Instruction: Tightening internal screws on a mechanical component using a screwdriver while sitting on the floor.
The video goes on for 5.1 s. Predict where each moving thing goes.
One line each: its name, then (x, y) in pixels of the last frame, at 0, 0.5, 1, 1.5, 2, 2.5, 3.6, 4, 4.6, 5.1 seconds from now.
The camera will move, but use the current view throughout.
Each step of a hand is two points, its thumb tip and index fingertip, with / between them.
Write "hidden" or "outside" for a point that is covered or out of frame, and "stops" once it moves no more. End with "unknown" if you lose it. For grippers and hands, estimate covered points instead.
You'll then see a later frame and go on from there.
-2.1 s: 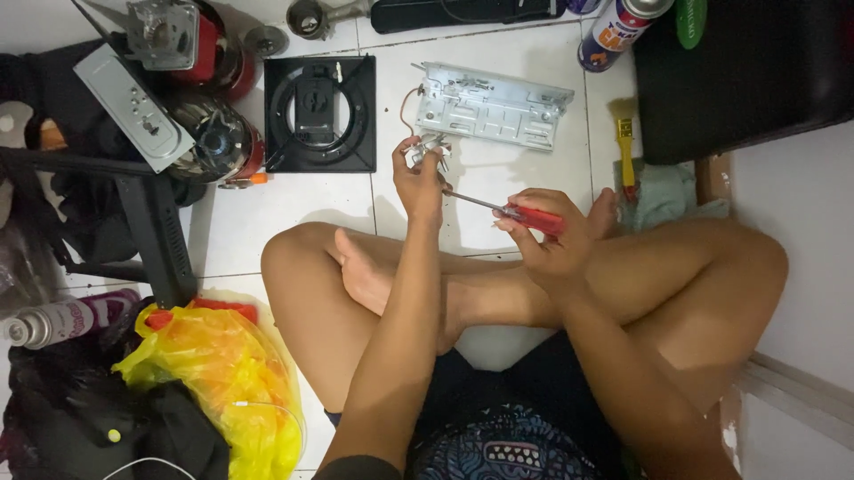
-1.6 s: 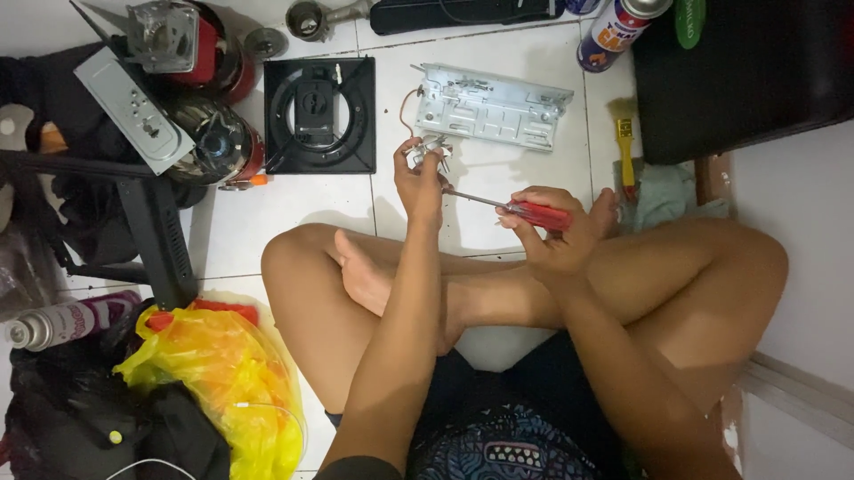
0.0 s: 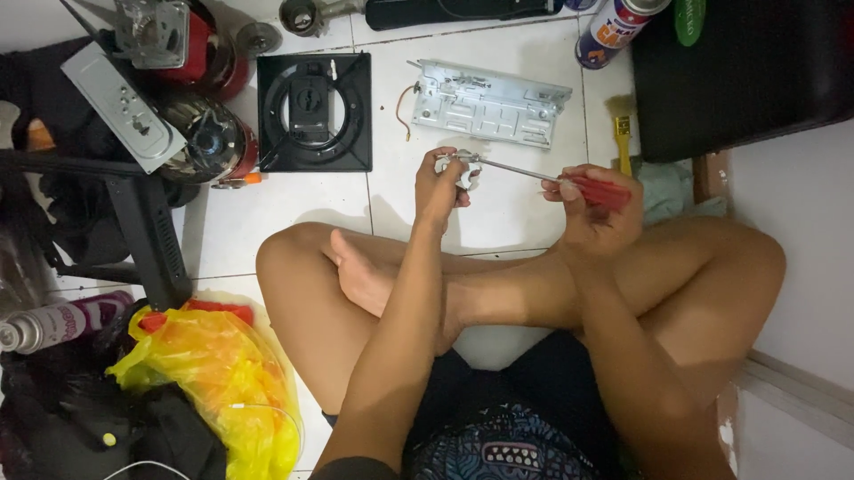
red-handled screwdriver: (552, 180) (548, 179) (555, 176) (553, 175) (550, 177) (525, 158) (508, 145) (516, 154) stops
right hand: (567, 183)/(589, 172) (559, 179)/(581, 169) (575, 171)/(594, 162) (573, 170)/(590, 161) (562, 172)/(580, 160) (524, 159)/(550, 127) (525, 140)/(522, 123) (517, 124)/(548, 126) (524, 148)/(526, 130) (533, 149)/(522, 138)

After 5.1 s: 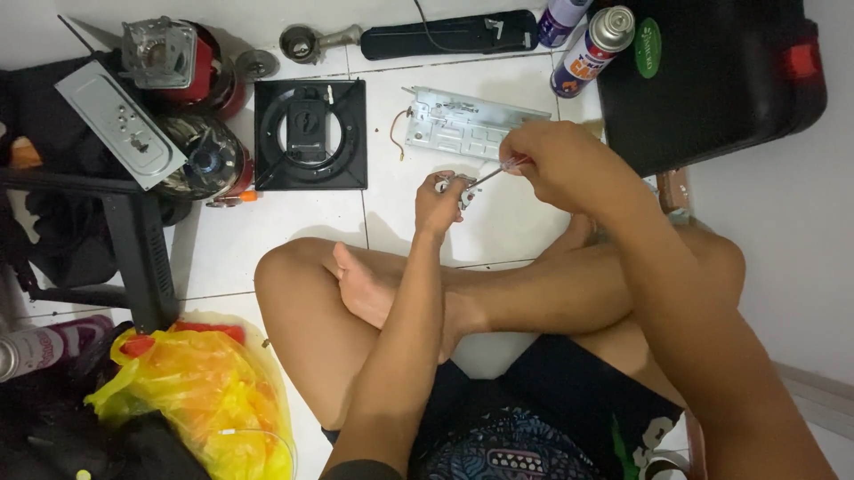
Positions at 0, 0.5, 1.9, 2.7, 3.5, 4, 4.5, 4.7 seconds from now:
red-handled screwdriver: (500, 169) (488, 174) (507, 189) (506, 228) stops
metal gas valve with brass stem: (458, 188) (457, 189) (443, 181) (436, 171) (439, 171) stops
left hand: (462, 184)/(452, 178) (462, 184)/(452, 179) (451, 178)/(436, 166) (445, 174)/(429, 161) (453, 177)/(433, 165) (452, 182)/(435, 168) (461, 182)/(439, 171) (460, 182)/(438, 165)
right hand: (520, 166)/(509, 157) (512, 163)/(505, 168) (518, 192)/(539, 195) (508, 236)/(526, 239) (510, 243)/(529, 234) (512, 244)/(529, 235) (521, 239)/(527, 250) (519, 237)/(528, 242)

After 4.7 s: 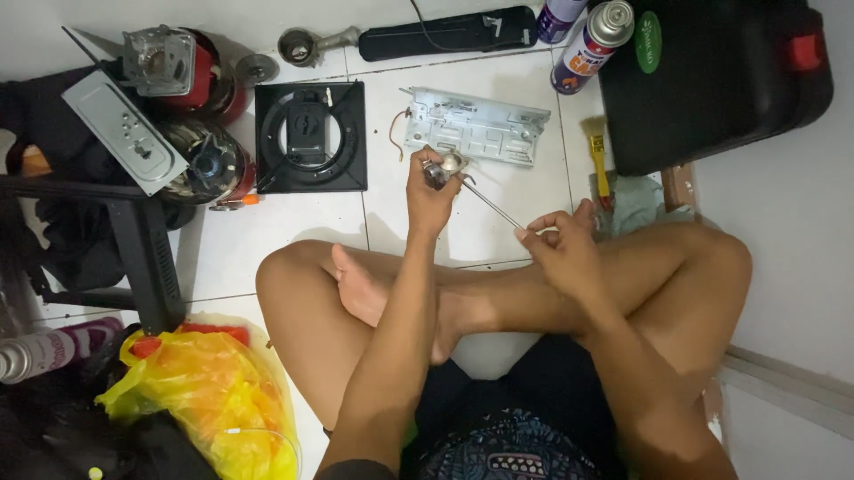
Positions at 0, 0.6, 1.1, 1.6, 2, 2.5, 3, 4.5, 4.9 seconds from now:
red-handled screwdriver: (514, 223) (487, 238) (490, 238) (483, 247) (485, 241) (480, 244) (474, 243) stops
metal gas valve with brass stem: (446, 168) (431, 171) (433, 169) (427, 175) (428, 175) (425, 174) stops
left hand: (462, 177)/(439, 160) (424, 154)/(429, 155) (431, 156)/(434, 153) (430, 165)/(412, 143) (431, 163)/(426, 153) stops
right hand: (522, 232)/(532, 237) (491, 253)/(495, 243) (503, 245)/(487, 249) (497, 266)/(489, 254) (493, 257)/(491, 252) (489, 257)/(481, 262) (479, 259)/(479, 266) (483, 250)/(467, 263) (481, 246)/(470, 262)

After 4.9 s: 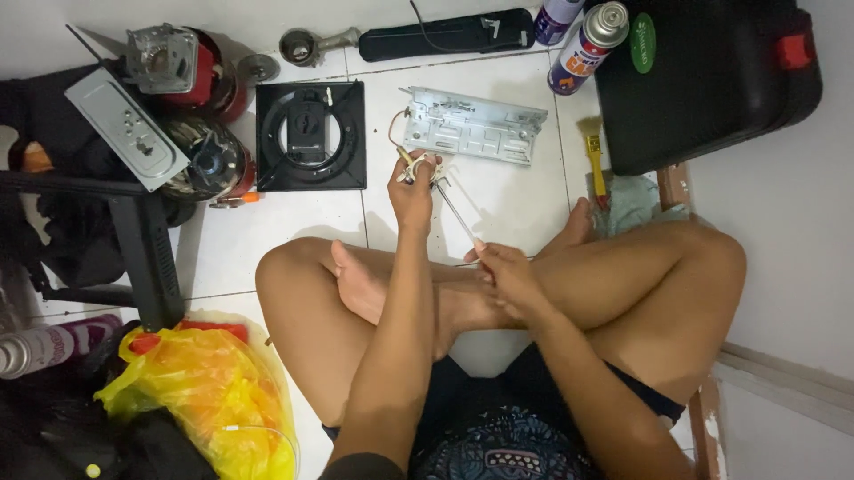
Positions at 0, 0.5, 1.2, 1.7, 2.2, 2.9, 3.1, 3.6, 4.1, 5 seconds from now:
red-handled screwdriver: (471, 236) (517, 209) (498, 211) (492, 208) hidden hidden hidden hidden hidden (503, 227)
metal gas valve with brass stem: (422, 169) (452, 172) (449, 169) (451, 173) (480, 189) (475, 190) (477, 194) (478, 196) (475, 202) (372, 183)
left hand: (429, 159)/(424, 154) (432, 155)/(450, 160) (426, 163)/(431, 153) (457, 184)/(437, 152) (469, 197)/(478, 163) (465, 193)/(463, 174) (468, 196)/(467, 179) (461, 194)/(464, 185) (467, 169)/(474, 177) (350, 173)/(360, 167)
right hand: (482, 243)/(471, 259) (521, 225)/(517, 230) (513, 225)/(513, 226) (502, 214)/(504, 204) (496, 168)/(482, 174) (490, 176)/(486, 171) (489, 177)/(487, 177) (499, 175)/(491, 185) (490, 184)/(490, 196) (414, 177)/(418, 180)

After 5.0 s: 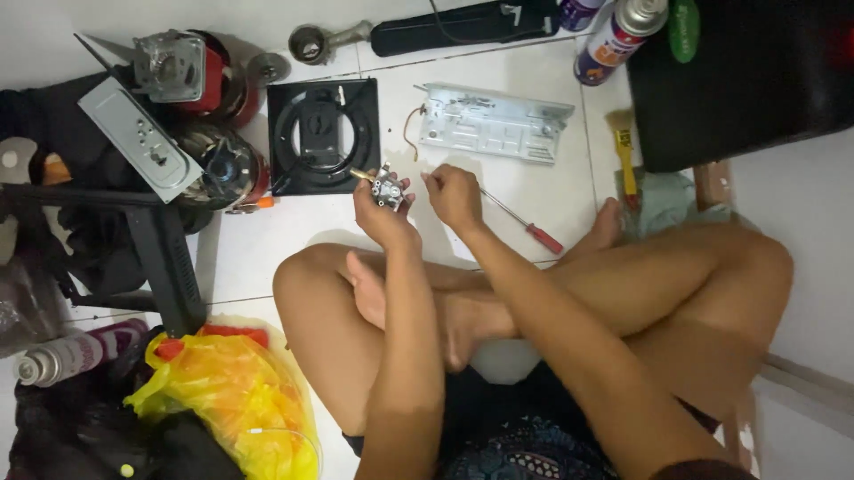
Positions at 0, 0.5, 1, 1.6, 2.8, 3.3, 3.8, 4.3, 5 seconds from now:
metal gas valve with brass stem: (386, 189) (391, 191) (392, 193) (396, 191) (421, 196) (470, 212) (483, 216) (485, 221) (481, 214)
thin bent copper tube: (406, 131) (406, 131) (401, 135) (431, 191) (474, 204) (505, 233) (509, 226) (509, 224) (523, 227)
left hand: (362, 180)/(373, 173) (365, 183)/(377, 174) (363, 185)/(379, 175) (368, 178)/(381, 172) (397, 171)/(422, 175) (462, 186)/(476, 186) (480, 195)/(489, 195) (489, 205)/(492, 200) (484, 198)/(485, 192)
right hand: (429, 180)/(434, 182) (414, 163)/(423, 168) (413, 167)/(420, 173) (460, 201)/(460, 200) (476, 209)/(481, 207) (508, 229)/(499, 226) (508, 217)/(502, 210) stops

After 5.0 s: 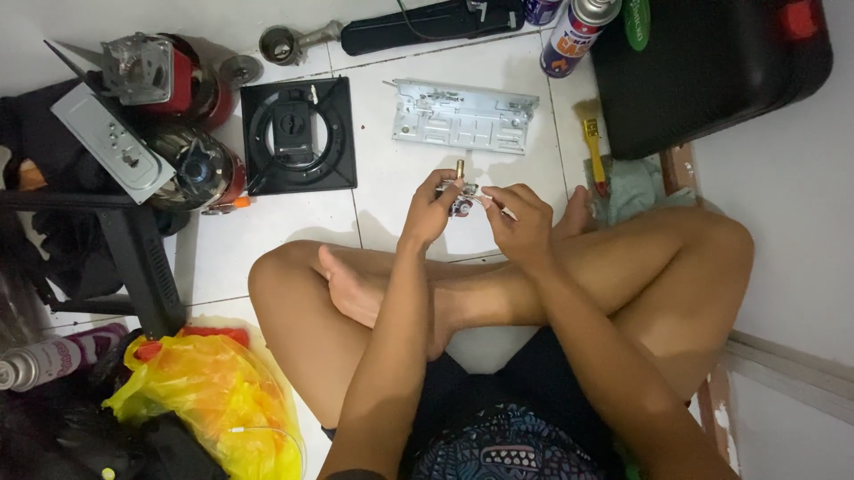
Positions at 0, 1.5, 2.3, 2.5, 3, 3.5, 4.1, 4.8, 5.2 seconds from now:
right hand: (483, 198)/(481, 190) (478, 203)/(476, 201) (479, 210)/(482, 212) (481, 207)/(484, 209) (483, 204)/(487, 207) (484, 201)/(485, 201) (489, 198)/(491, 195) (481, 204)/(484, 201) (478, 206)/(479, 203)

